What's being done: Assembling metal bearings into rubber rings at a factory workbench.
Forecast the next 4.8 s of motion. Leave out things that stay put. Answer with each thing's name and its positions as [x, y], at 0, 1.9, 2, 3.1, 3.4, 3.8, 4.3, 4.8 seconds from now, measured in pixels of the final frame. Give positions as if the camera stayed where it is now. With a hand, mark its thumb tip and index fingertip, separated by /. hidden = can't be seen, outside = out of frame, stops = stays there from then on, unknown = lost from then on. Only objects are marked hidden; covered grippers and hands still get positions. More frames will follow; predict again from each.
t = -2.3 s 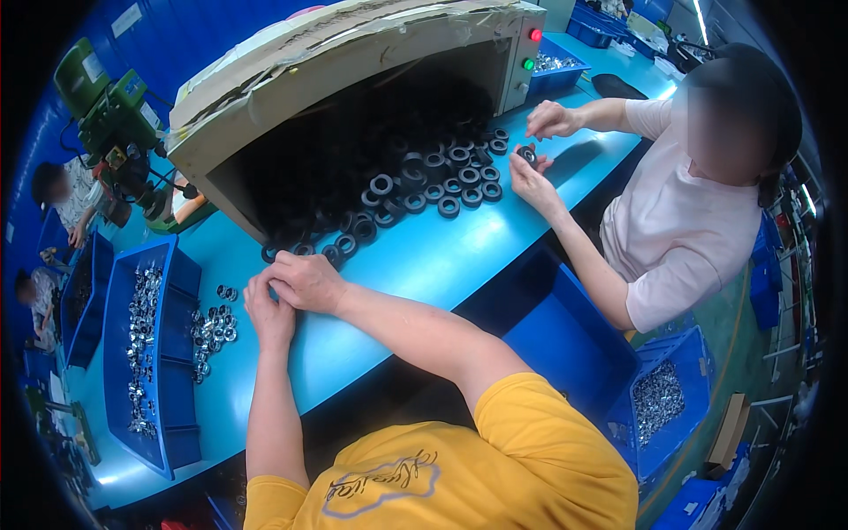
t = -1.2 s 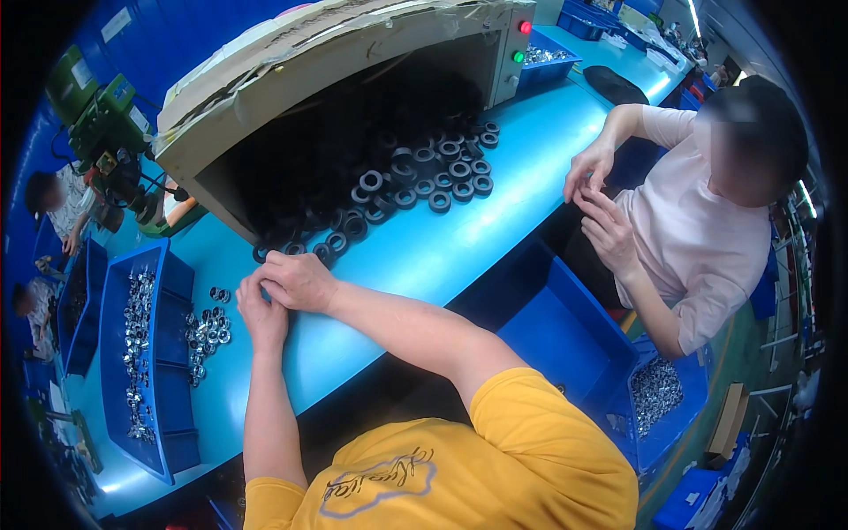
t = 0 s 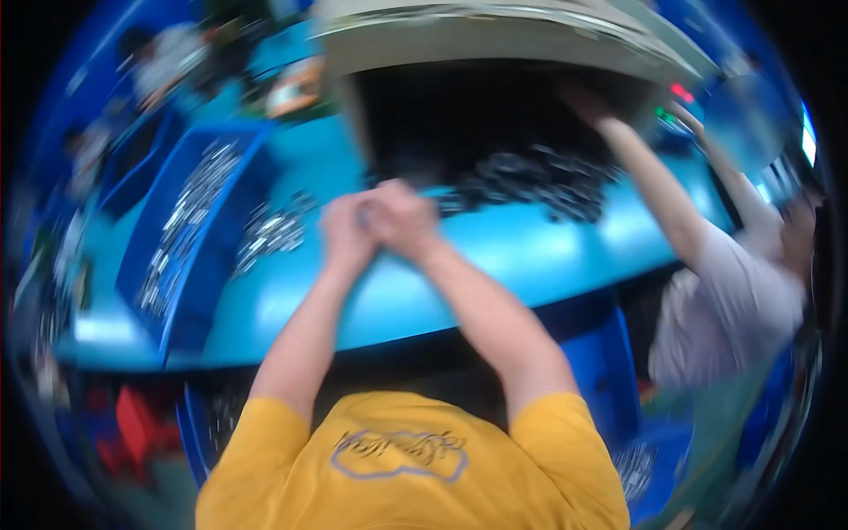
shiny metal bearing: hidden hidden hidden hidden [339, 184] [325, 195] [322, 193] hidden
left hand: [370, 219]/[370, 201] [269, 203]/[291, 199] [266, 205]/[289, 199] [267, 208]/[291, 198] [298, 213]/[292, 196] [314, 215]/[290, 197] stops
right hand: [369, 208]/[363, 202] [320, 205]/[317, 189] [320, 210]/[314, 198] [318, 207]/[316, 204] [338, 159]/[330, 178] [327, 175]/[317, 186] [324, 177]/[314, 184] [305, 194]/[305, 202]

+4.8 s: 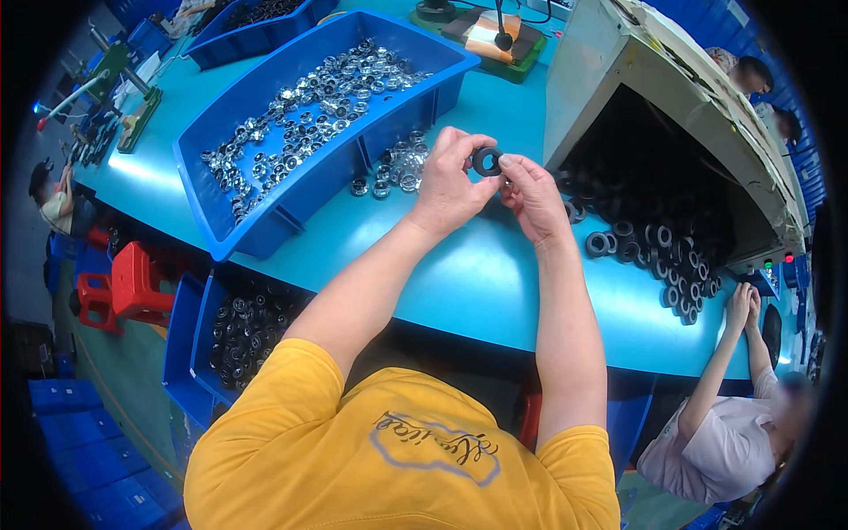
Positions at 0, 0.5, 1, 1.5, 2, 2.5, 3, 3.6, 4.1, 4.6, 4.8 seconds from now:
black rubber ring: [488, 162] [491, 155] [491, 154] [484, 158] [484, 160] [484, 153] [487, 147] [573, 196] [666, 303] [664, 315] [663, 311]
shiny metal bearing: hidden hidden hidden [515, 166] [507, 167] [505, 160] [509, 149] [618, 213] [678, 316] [673, 327] [671, 320]
left hand: [497, 180]/[490, 146] [503, 178]/[494, 141] [502, 177]/[497, 139] [506, 176]/[494, 138] [507, 179]/[484, 150] [504, 171]/[486, 138] [493, 158]/[494, 133] [575, 205]/[583, 184] [667, 317]/[672, 292] [665, 333]/[671, 304] [665, 328]/[670, 300]
right hand: [507, 156]/[497, 162] [508, 156]/[498, 162] [506, 158]/[496, 162] [521, 152]/[502, 150] [515, 156]/[495, 152] [516, 154]/[500, 145] [506, 158]/[513, 135] [614, 223]/[619, 198] [670, 324]/[683, 309] [668, 335]/[682, 321] [667, 331]/[679, 317]

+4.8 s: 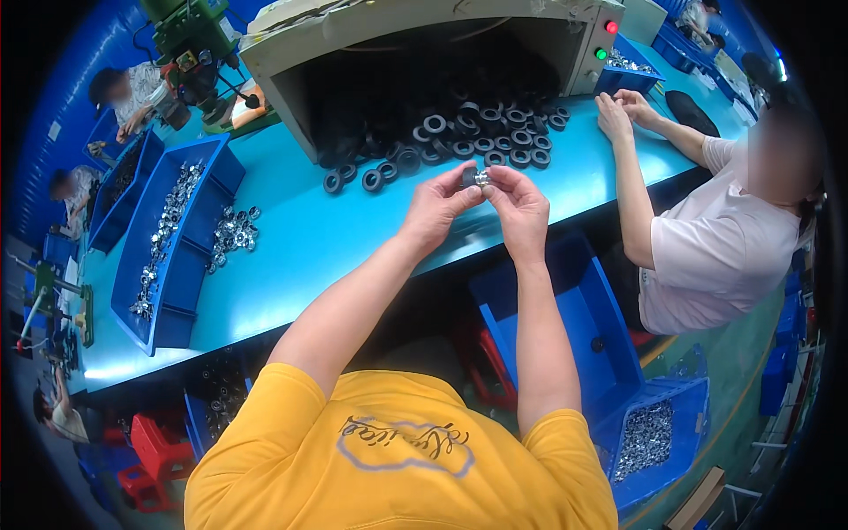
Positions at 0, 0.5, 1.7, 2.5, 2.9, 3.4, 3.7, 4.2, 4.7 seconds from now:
black rubber ring: [469, 178] [455, 184] [445, 191] [398, 191] [308, 206] [281, 215] [276, 210] [284, 211] [286, 211]
shiny metal bearing: [481, 178] [463, 184] [447, 193] [398, 193] [309, 207] [282, 214] [278, 210] [285, 211] hidden
left hand: [478, 189]/[475, 164] [459, 191]/[468, 175] [458, 194]/[455, 176] [403, 191]/[411, 181] [312, 204]/[318, 194] [287, 230]/[277, 198] [283, 224]/[270, 194] [291, 223]/[280, 196] [290, 224]/[280, 198]
right hand: [485, 189]/[489, 169] [465, 192]/[470, 172] [472, 198]/[484, 171] [411, 197]/[403, 191] [321, 212]/[317, 200] [281, 212]/[281, 208] [274, 210]/[277, 207] [284, 208]/[287, 206] [282, 213]/[288, 207]

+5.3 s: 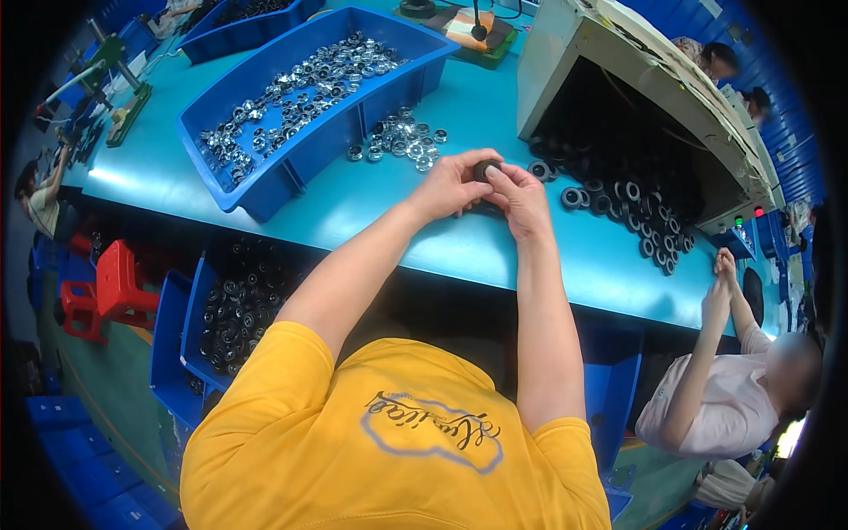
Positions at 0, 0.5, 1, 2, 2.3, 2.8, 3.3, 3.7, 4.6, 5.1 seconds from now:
black rubber ring: [486, 171] [483, 170] [482, 169] [479, 170] [485, 170] [259, 287] hidden hidden hidden hidden
shiny metal bearing: hidden [484, 170] [482, 169] [479, 169] [485, 170] [259, 286] hidden hidden hidden hidden
black rubber ring: [539, 171] [539, 171] [539, 171] [539, 171] [539, 171] [539, 171] [531, 160] [524, 170] [471, 126] [476, 137]
left hand: [489, 188]/[500, 158] [489, 191]/[494, 163] [485, 179]/[492, 159] [487, 179]/[489, 163] [491, 192]/[494, 161] [269, 309]/[264, 279] [421, 234]/[429, 197] [519, 175]/[528, 156] [450, 114]/[487, 120] [453, 115]/[493, 127]
right hand: [492, 170]/[490, 165] [495, 169]/[487, 163] [498, 167]/[490, 162] [495, 167]/[491, 165] [505, 162]/[494, 164] [564, 190]/[570, 183] [523, 177]/[539, 154] [518, 190]/[535, 158] [485, 152]/[487, 133] [442, 165]/[447, 147]

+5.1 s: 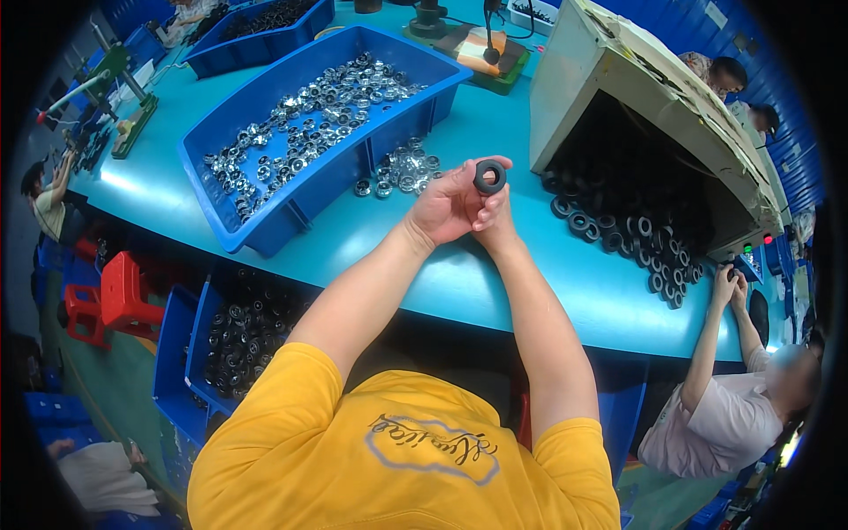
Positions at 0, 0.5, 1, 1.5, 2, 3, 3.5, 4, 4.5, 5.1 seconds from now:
black rubber ring: [489, 178] [490, 182] [492, 183] [500, 189] [502, 193] [507, 201] [509, 202] [512, 205] [514, 205] [507, 201]
shiny metal bearing: hidden hidden [540, 193] [537, 206] [534, 206] [522, 207] [529, 210] [523, 210] [521, 209] [507, 204]
left hand: [466, 155]/[508, 168] [468, 158]/[507, 174] [475, 160]/[509, 175] [481, 167]/[512, 184] [485, 169]/[513, 191] [496, 185]/[517, 191] [497, 185]/[517, 188] [506, 198]/[521, 192] stops
right hand: [452, 200]/[458, 181] [480, 182]/[483, 170] [529, 201]/[543, 180] [524, 216]/[538, 195] [520, 216]/[535, 197] [511, 218]/[525, 197] [519, 217]/[532, 197] [514, 221]/[532, 204] [517, 219]/[530, 207] [518, 215]/[528, 195]

